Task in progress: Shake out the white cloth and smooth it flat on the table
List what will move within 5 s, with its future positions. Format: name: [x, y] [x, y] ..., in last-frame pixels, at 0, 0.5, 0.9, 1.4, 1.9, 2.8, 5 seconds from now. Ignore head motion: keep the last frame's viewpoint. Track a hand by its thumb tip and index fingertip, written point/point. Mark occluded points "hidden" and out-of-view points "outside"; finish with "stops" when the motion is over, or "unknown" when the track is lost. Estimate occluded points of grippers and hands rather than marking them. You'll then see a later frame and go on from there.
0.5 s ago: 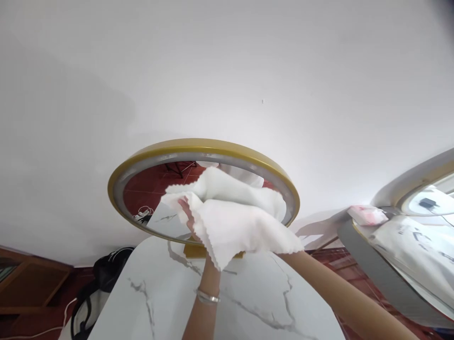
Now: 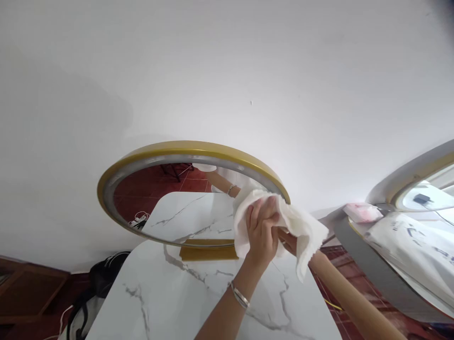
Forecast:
white cloth: [280, 227] [259, 269] [262, 262] [273, 303] [274, 309] [278, 318] outside
left hand: [270, 222]/[280, 222] [228, 275]/[229, 260] [264, 292]/[280, 276] [287, 331]/[290, 332] outside/[294, 338] outside outside

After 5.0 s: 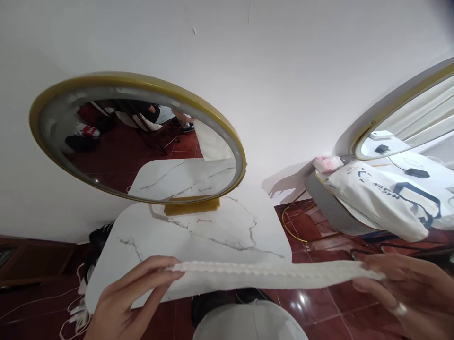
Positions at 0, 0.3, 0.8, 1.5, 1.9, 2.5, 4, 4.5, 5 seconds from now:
white cloth: [273, 276] [249, 260] [240, 250] [244, 239] [244, 224] [245, 236] [251, 211] [246, 246] [257, 226]
left hand: [167, 284]/[180, 280] [206, 218]/[212, 220] [222, 230]/[221, 221] [228, 212]/[220, 201] [227, 195]/[224, 198] [231, 220]/[233, 208] [244, 217]/[240, 203] [233, 261]/[231, 242] [248, 239]/[244, 223]
right hand: [358, 286]/[377, 261] [281, 208]/[283, 208] [246, 232]/[245, 221] [232, 214]/[233, 202] [231, 197]/[233, 190] [250, 217]/[251, 206] [257, 207]/[262, 194] [250, 264]/[253, 240] [265, 237]/[266, 221]

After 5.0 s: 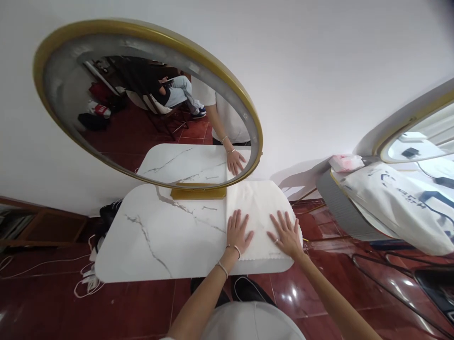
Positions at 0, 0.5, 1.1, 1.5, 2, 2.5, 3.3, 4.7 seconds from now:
white cloth: [261, 219] [242, 238] [241, 239] [241, 234] [209, 237] [200, 237] [168, 239] [152, 238]
left hand: [251, 230]/[249, 214] [221, 236]/[216, 224] [230, 212]/[228, 199] [231, 205]/[227, 191] [201, 209]/[199, 195] [218, 211]/[224, 200] [189, 212]/[197, 200] [159, 208]/[158, 197]

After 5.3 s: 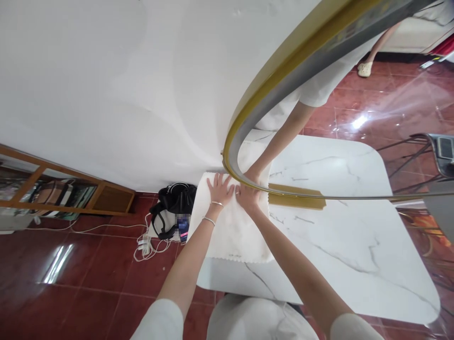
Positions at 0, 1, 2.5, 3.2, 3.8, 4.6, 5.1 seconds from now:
white cloth: [233, 219] [229, 222] [228, 247] [271, 252] [242, 247] [272, 244] [267, 243]
left hand: [232, 186]/[231, 176] [215, 210]/[214, 197] [219, 276]/[212, 255] [282, 273]/[274, 246] [246, 262]/[245, 242] [254, 210]/[256, 206] [250, 194]/[245, 191]
right hand: [237, 186]/[241, 181] [226, 194]/[227, 181] [228, 280]/[222, 259] [279, 240]/[284, 225] [248, 237]/[250, 221] [278, 243]/[289, 231] [274, 244]/[281, 228]

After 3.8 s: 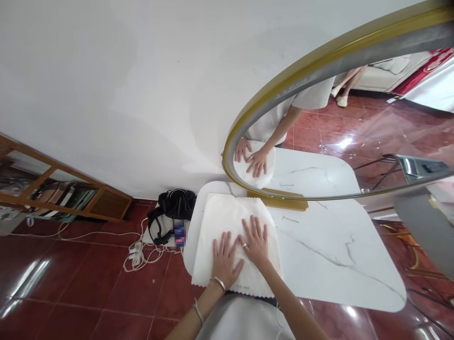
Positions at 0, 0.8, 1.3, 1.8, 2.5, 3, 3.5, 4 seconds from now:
white cloth: [236, 244] [264, 242] [260, 242] [262, 238] [319, 139] [357, 137] [285, 171] [291, 154]
left hand: [240, 258]/[239, 238] [248, 211]/[250, 208] [245, 197]/[240, 194] unknown
right hand: [242, 235]/[243, 219] [269, 241]/[278, 228] [265, 243]/[271, 228] [263, 242]/[275, 229] [366, 126]/[426, 93] [331, 121]/[407, 79] [259, 164]/[257, 148] [290, 165]/[301, 145]

